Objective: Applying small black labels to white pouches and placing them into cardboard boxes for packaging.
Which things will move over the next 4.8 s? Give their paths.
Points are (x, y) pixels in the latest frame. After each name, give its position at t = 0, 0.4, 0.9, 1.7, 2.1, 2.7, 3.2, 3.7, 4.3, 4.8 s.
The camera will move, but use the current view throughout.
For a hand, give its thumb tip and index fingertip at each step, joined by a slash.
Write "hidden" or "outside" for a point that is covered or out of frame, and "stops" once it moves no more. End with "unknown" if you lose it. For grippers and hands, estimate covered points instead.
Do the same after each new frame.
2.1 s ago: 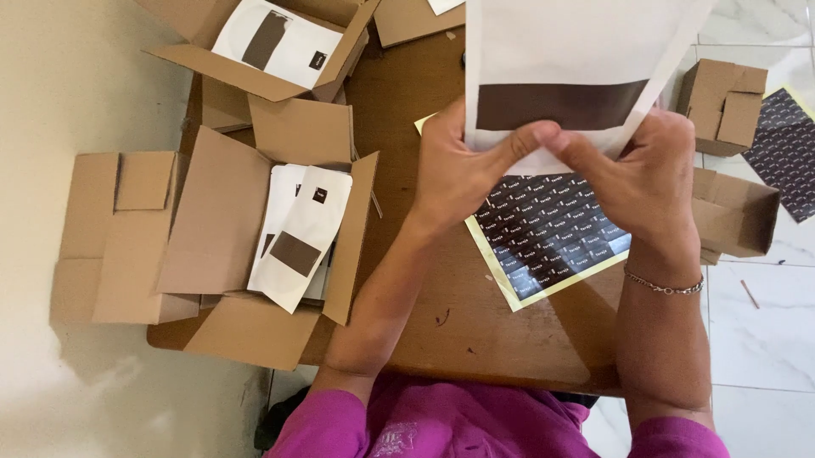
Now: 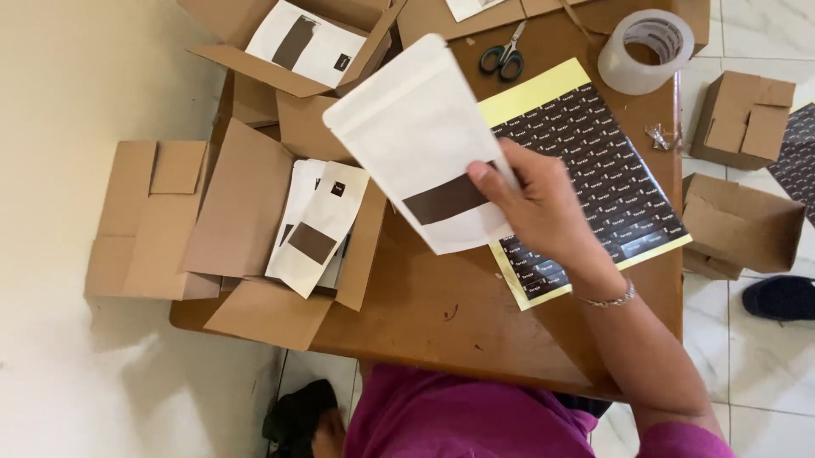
white pouch with dark window: (427, 146) (447, 223) (476, 281) (475, 273) stops
small black label: hidden hidden (478, 164) (478, 164) (478, 164) (494, 161) (494, 162) (495, 163) (499, 165) (522, 144)
yellow sheet of black labels: (579, 178) (579, 178) (579, 178) (579, 178) (547, 160) (555, 165) (557, 166) (559, 166) (562, 168) (549, 168)
right hand: (477, 168)/(480, 186) (491, 233)/(491, 228) (555, 242)/(557, 217) (493, 172)/(490, 159) (492, 173)/(493, 151) (486, 174)/(494, 151) (487, 171)/(493, 158) (485, 170)/(492, 160) (503, 158)/(506, 159) (533, 143)/(532, 141)

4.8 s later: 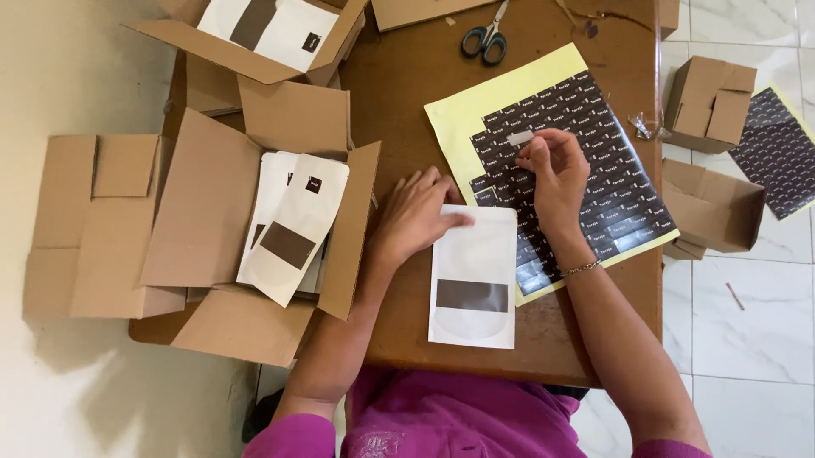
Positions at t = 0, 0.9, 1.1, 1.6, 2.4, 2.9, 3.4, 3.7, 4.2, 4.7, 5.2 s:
white pouch with dark window: (474, 276) (470, 226) (470, 206) (489, 196) (500, 192) (501, 191) (501, 191) (502, 191) (501, 192) (498, 192) (496, 202)
small black label: (520, 137) (514, 201) (521, 174) (497, 178) (500, 178) (496, 181) stops
left hand: (468, 218)/(452, 200) (477, 177)/(468, 162) (460, 160)/(465, 149) (462, 169)/(480, 147) (476, 186)/(490, 161) (477, 187)/(489, 162) (478, 188)/(488, 162) (481, 189)/(489, 163) (483, 189)/(489, 164) (479, 186)/(486, 162) (472, 165)/(460, 116)
right hand: (537, 139)/(533, 136) (530, 204)/(550, 185) (531, 182)/(551, 177) (502, 183)/(519, 189) (499, 205)/(503, 208) (494, 201)/(503, 209) (492, 203)/(501, 211) (492, 202)/(501, 210) (491, 202)/(499, 210) (491, 199)/(501, 201) (515, 177)/(525, 148)

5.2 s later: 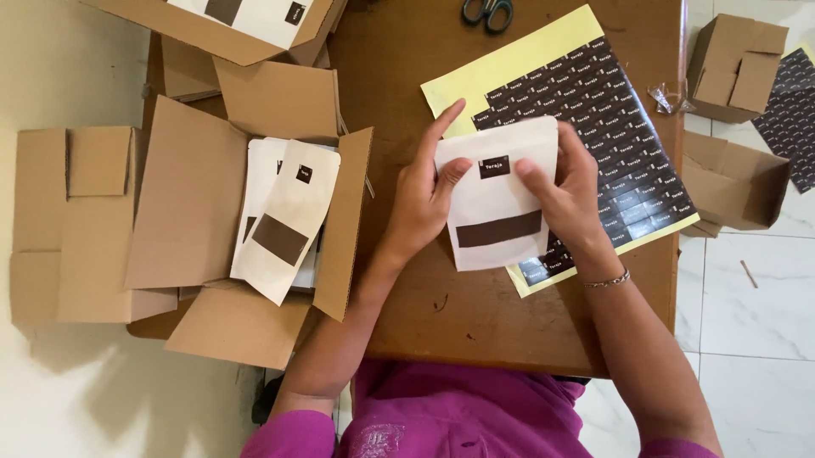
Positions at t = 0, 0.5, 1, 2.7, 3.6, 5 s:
white pouch with dark window: (497, 195) (495, 202) (497, 208) (487, 209) (483, 206) (476, 214)
small black label: (494, 167) (494, 168) (495, 172) (486, 172) (483, 166) (475, 172)
loose labeled white pouches: (285, 220) (285, 220) (285, 220) (285, 220) (285, 220) (267, 224)
left hand: (470, 153)/(457, 96) (490, 176)/(454, 97) (495, 182)/(458, 98) (477, 158)/(444, 97) (318, 269)/(291, 209) (267, 273)/(243, 219)
right hand: (518, 163)/(530, 130) (495, 168)/(523, 129) (499, 163)/(523, 121) (491, 175)/(516, 117) (497, 165)/(512, 126) (479, 170)/(500, 126)

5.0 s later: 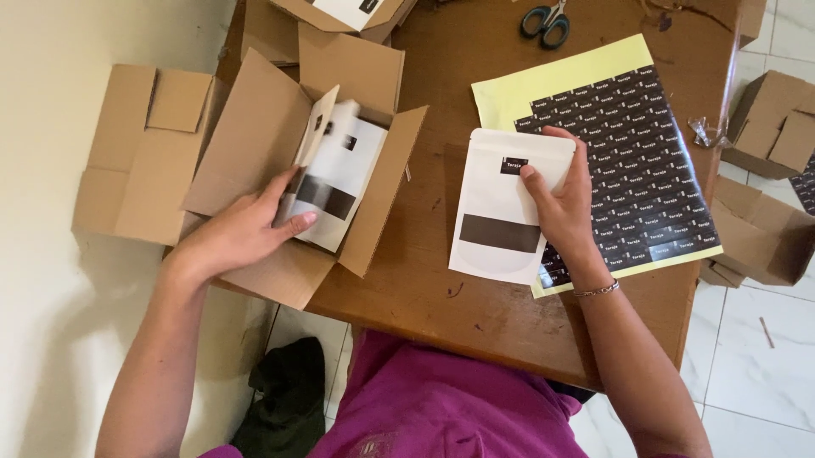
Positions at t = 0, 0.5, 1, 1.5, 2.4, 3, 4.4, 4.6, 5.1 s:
white pouch with dark window: (508, 206) (509, 208) (508, 208) (514, 204) (544, 239) (540, 237) (586, 163) (579, 171) (555, 197)
small black label: (514, 167) (516, 167) (514, 167) (523, 164) (536, 203) (529, 199) (605, 124) (593, 134) (563, 160)
open cardboard box of pouches: (344, 13) (344, 13) outside outside (508, 70) (513, 60) outside outside outside
left hand: (312, 222)/(296, 173) (330, 61)/outside (301, 32)/(323, 20) outside (456, 54)/outside (502, 3)/outside outside outside (557, 176)/(516, 133)
right hand: (519, 164)/(545, 127) (536, 167)/(548, 134) (523, 168)/(545, 133) (528, 162)/(552, 125) (546, 188)/(548, 171) (544, 188)/(543, 166) (642, 122)/(679, 89) (599, 134)/(650, 95) (556, 148)/(570, 154)

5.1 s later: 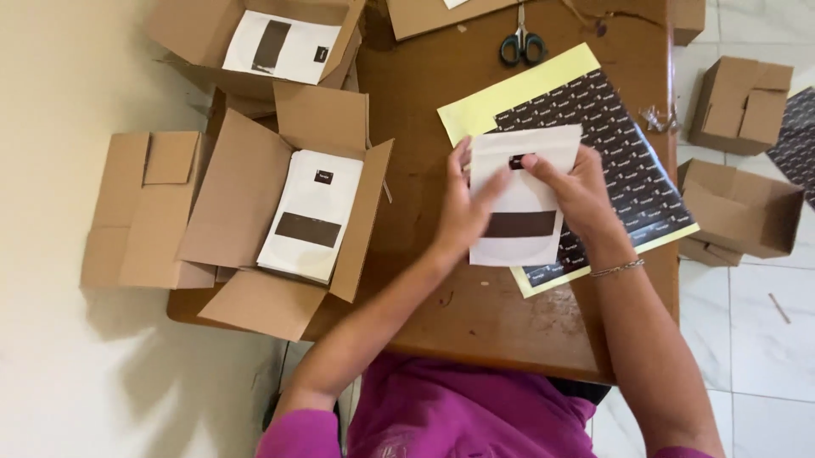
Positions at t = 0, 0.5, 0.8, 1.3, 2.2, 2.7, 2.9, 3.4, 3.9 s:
white pouch with dark window: (520, 196) (502, 208) stops
small black label: (521, 162) (500, 169) stops
left hand: (515, 176)/(475, 143) (498, 158)/(484, 174) (497, 157)/(482, 176) (498, 154)/(483, 173) (502, 161)/(487, 161) (498, 174)/(487, 144) stops
right hand: (512, 151)/(528, 155) (491, 160)/(510, 171) (493, 154)/(513, 172) (493, 152)/(512, 173) (490, 155)/(510, 176) (490, 155)/(508, 175) (498, 155)/(511, 178) (499, 152)/(512, 175) (491, 155)/(511, 175)

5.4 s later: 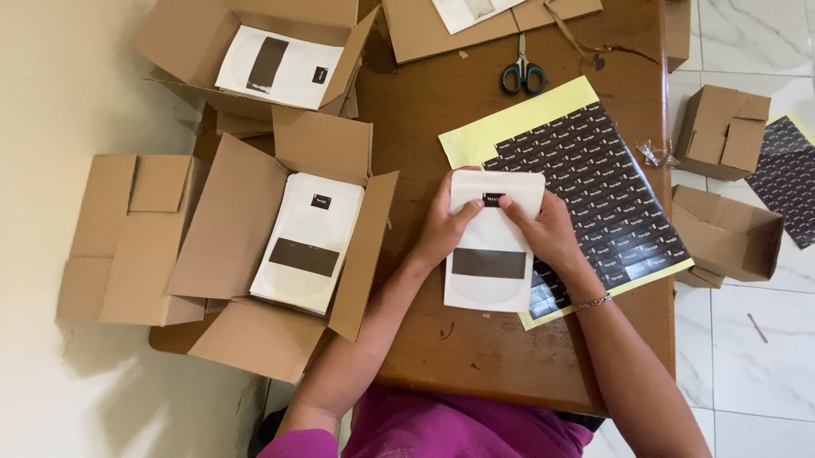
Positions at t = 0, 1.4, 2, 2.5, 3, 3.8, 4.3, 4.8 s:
white pouch with dark window: (492, 242) (438, 221) (294, 252) (294, 252) (393, 240) (457, 240) stops
small black label: (493, 200) (443, 156) (305, 213) (305, 213) (393, 177) (455, 199) stops
open cardboard box of pouches: (299, 244) (299, 244) (299, 244) (301, 254) (397, 239) (467, 236) stops
left hand: (486, 202)/(479, 172) (450, 176)/(476, 168) (495, 207)/(495, 183) (505, 216)/(505, 190) (423, 195)/(425, 169) (343, 163)/(355, 131) (383, 147)/(399, 126) (368, 152)/(412, 130)
right hand: (496, 193)/(513, 208) (476, 194)/(489, 171) (384, 269)/(384, 263) (374, 276)/(378, 289) (528, 285)/(532, 260) (607, 225)/(583, 220) (581, 166)/(562, 164) (589, 181)/(569, 149)

